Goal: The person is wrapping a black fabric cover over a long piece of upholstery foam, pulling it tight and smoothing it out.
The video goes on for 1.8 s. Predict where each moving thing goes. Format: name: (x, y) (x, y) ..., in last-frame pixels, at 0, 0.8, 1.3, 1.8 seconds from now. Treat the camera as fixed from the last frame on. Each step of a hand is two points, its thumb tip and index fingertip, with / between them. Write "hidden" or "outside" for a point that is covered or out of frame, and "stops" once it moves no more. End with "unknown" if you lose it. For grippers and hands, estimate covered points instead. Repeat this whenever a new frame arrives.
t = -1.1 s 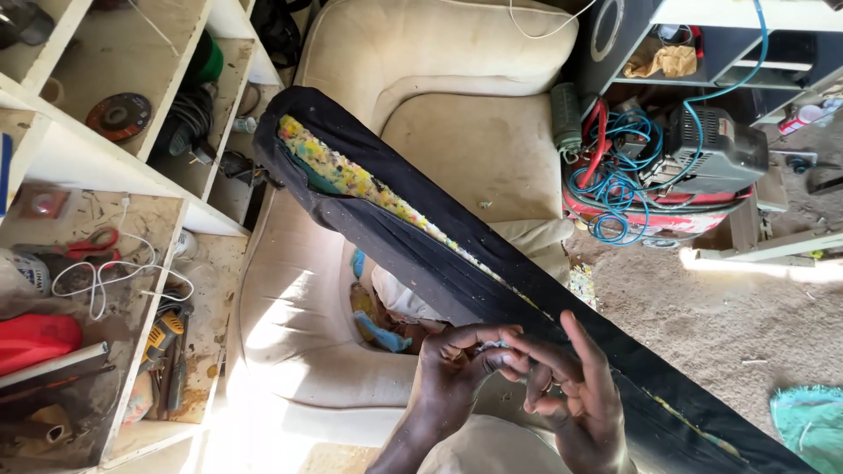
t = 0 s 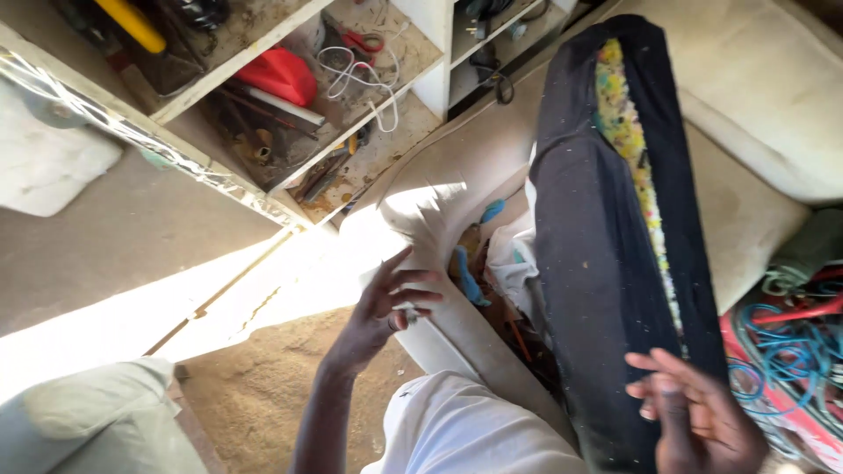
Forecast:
small greenish foam scrap: (408, 313) (555, 384) (539, 342) hidden
left hand: (399, 321)/(407, 251) (538, 380)/(623, 316) (523, 339)/(598, 283) (588, 419)/(613, 316)
right hand: (665, 377)/(659, 353) (612, 392)/(609, 382) (601, 397)/(601, 368) (619, 413)/(601, 388)

